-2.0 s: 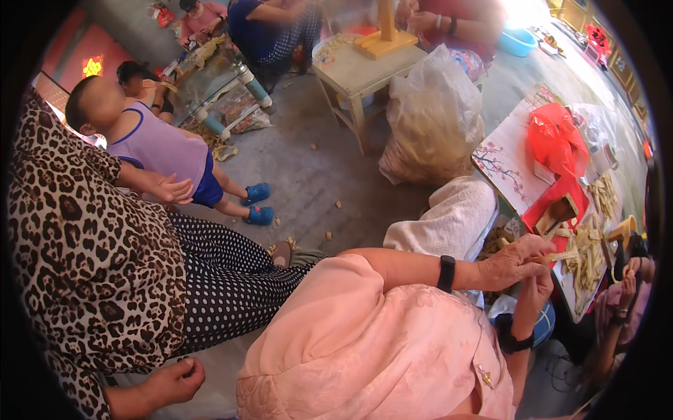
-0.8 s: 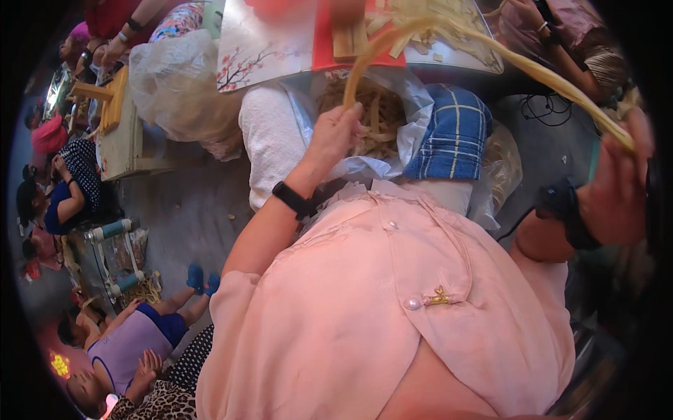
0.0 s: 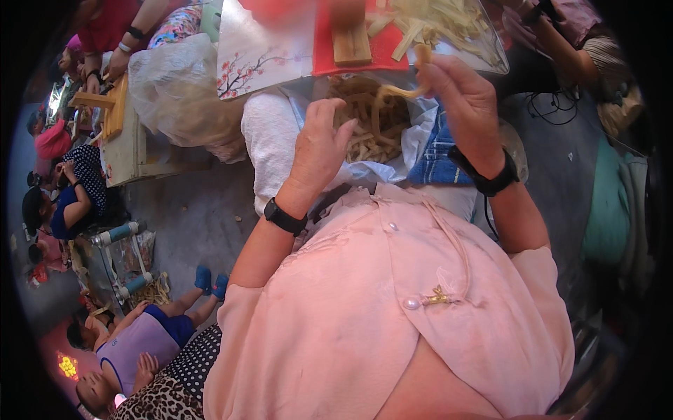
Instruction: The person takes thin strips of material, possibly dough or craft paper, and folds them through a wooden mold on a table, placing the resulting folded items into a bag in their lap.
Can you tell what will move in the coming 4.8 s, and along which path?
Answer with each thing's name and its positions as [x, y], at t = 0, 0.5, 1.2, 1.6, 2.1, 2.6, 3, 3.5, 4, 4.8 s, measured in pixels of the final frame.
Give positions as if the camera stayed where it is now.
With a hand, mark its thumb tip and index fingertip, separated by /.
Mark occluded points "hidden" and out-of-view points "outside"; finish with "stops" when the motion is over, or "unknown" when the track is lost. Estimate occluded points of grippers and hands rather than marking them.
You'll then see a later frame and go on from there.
long pale yellow strip: [412, 84] [348, 110] [329, 92] [368, 102] [355, 93] [351, 99] [338, 92] [350, 40] [374, 46] [325, 91]
left hand: [357, 113]/[357, 117] [351, 110]/[365, 115] [317, 95]/[326, 93] [345, 99]/[345, 91] [337, 94]/[338, 92] [342, 112]/[347, 94] [328, 84]/[325, 83] [332, 39]/[337, 40] [317, 52]/[330, 55] [331, 91]/[332, 100]
right hand: [411, 82]/[404, 71] [354, 101]/[349, 103] [339, 97]/[340, 92] [373, 97]/[364, 101] [373, 57]/[363, 75] [354, 94]/[356, 97] [349, 96]/[354, 112] [367, 38]/[371, 49] [361, 51]/[366, 62] [341, 102]/[341, 113]

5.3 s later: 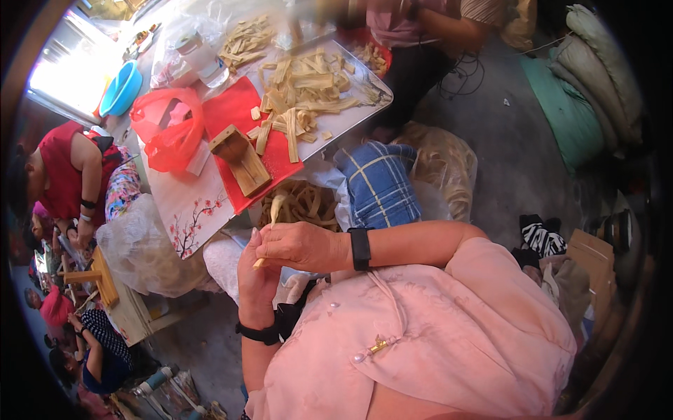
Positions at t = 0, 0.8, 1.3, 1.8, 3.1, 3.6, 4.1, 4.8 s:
long pale yellow strip: [273, 215] [247, 254] [258, 234] [270, 209] [248, 173] [265, 156] [248, 216] [263, 223]
left hand: [252, 232]/[273, 222] [245, 250]/[245, 237] [251, 231]/[251, 214] [245, 227]/[242, 220] [235, 184]/[240, 182] [231, 190]/[239, 184] [240, 215]/[243, 205] [263, 220]/[269, 223]
right hand: [268, 263]/[267, 258] [255, 247]/[260, 249] [263, 232]/[263, 240] [265, 181]/[270, 194] [257, 165]/[268, 176] [263, 167]/[274, 165] [251, 214]/[258, 221] [275, 239]/[273, 239]

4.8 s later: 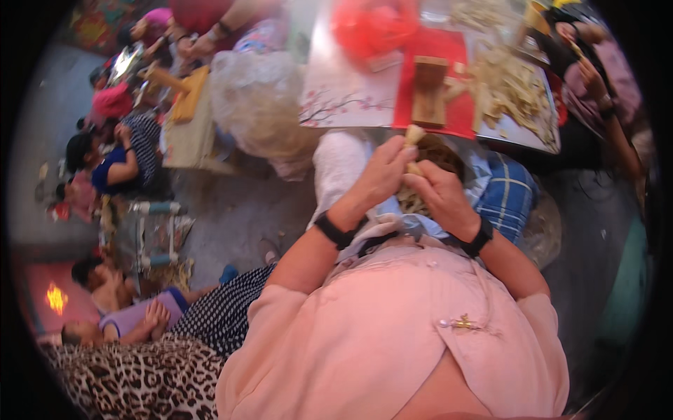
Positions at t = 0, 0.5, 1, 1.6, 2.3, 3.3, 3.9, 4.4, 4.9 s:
long pale yellow strip: [413, 152] [418, 164] [431, 163] [430, 161] [441, 144] [430, 107] [454, 109] [438, 157] [433, 149]
left hand: [414, 150]/[414, 156] [413, 155]/[429, 165] [423, 175]/[427, 167] [422, 162]/[426, 154] [403, 143]/[405, 137] [416, 102]/[420, 104] [431, 137]/[427, 132] [436, 158]/[442, 166] [426, 150]/[426, 137]
right hand: [418, 173]/[413, 171] [421, 184]/[416, 174] [433, 154]/[428, 156] [443, 164]/[436, 158] [464, 123]/[456, 136] [445, 110]/[444, 121] [460, 117]/[459, 116] [439, 150]/[430, 155] [437, 155]/[433, 152]

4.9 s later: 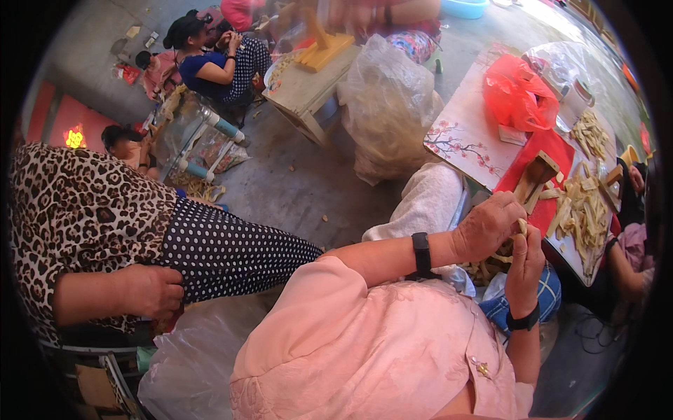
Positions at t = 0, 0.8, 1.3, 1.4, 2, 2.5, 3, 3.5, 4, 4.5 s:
long pale yellow strip: [522, 228] [529, 224] [512, 207] [509, 222] [500, 226] [522, 201] [532, 188] [501, 212] [507, 224] [534, 226]
left hand: [516, 226]/[523, 216] [525, 231]/[526, 230] [498, 212]/[512, 185] [498, 226]/[515, 209] [485, 209]/[500, 207] [510, 192]/[516, 186] [521, 179]/[519, 178] [505, 216]/[510, 234] [500, 234]/[507, 236] [536, 211]/[544, 205]
right hand: [522, 234]/[519, 230] [538, 233]/[528, 232] [528, 216]/[524, 219] [518, 221]/[515, 222] [505, 236]/[501, 243] [533, 211]/[528, 216] [540, 194]/[535, 201] [511, 226]/[516, 216] [514, 221]/[512, 220] [544, 219]/[528, 221]

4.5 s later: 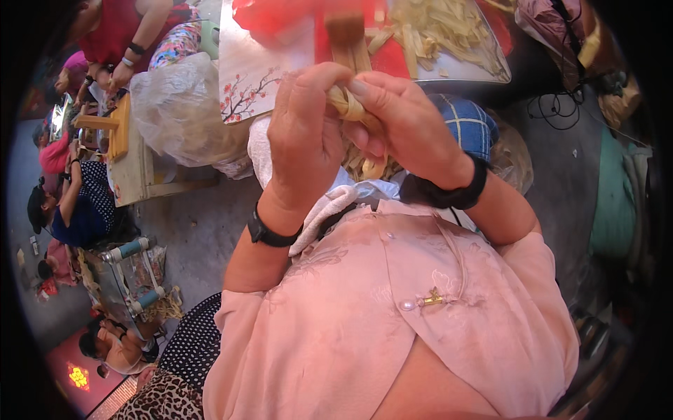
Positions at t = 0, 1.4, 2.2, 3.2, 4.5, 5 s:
long pale yellow strip: [351, 107] [363, 93] [357, 59] [338, 119] [368, 108] [380, 85]
left hand: [339, 90]/[343, 73] [333, 100]/[336, 80] [341, 62]/[342, 59] [340, 104]/[356, 106] [350, 98]/[354, 90] [343, 86]/[336, 62]
right hand: [354, 90]/[340, 110] [377, 79]/[380, 88] [370, 55]/[375, 68] [345, 126]/[342, 121] [378, 105]/[361, 107] [403, 55]/[387, 78]

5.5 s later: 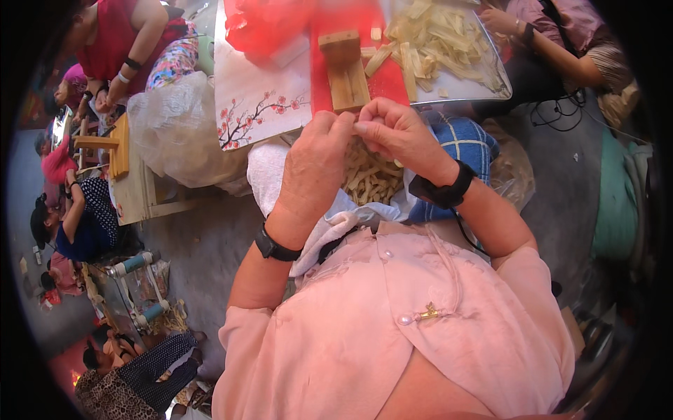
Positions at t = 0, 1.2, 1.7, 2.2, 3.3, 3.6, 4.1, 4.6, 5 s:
long pale yellow strip: [355, 124] [347, 101] [318, 181] [330, 161] [339, 123] [334, 127] [348, 118] [377, 153] [344, 124]
left hand: [341, 141]/[349, 117] [342, 122]/[348, 127] [336, 144]/[345, 139] [332, 176]/[340, 163] [334, 124]/[332, 118] [334, 129]/[338, 119] [339, 130]/[342, 115] [352, 150]/[354, 152] [316, 120]/[315, 110]
right hand: [360, 124]/[362, 129] [362, 107]/[360, 100] [333, 188]/[329, 180] [345, 175]/[326, 163] [345, 139]/[351, 127] [351, 133]/[345, 131] [358, 132]/[359, 122] [382, 96]/[377, 109] [375, 107]/[372, 110]

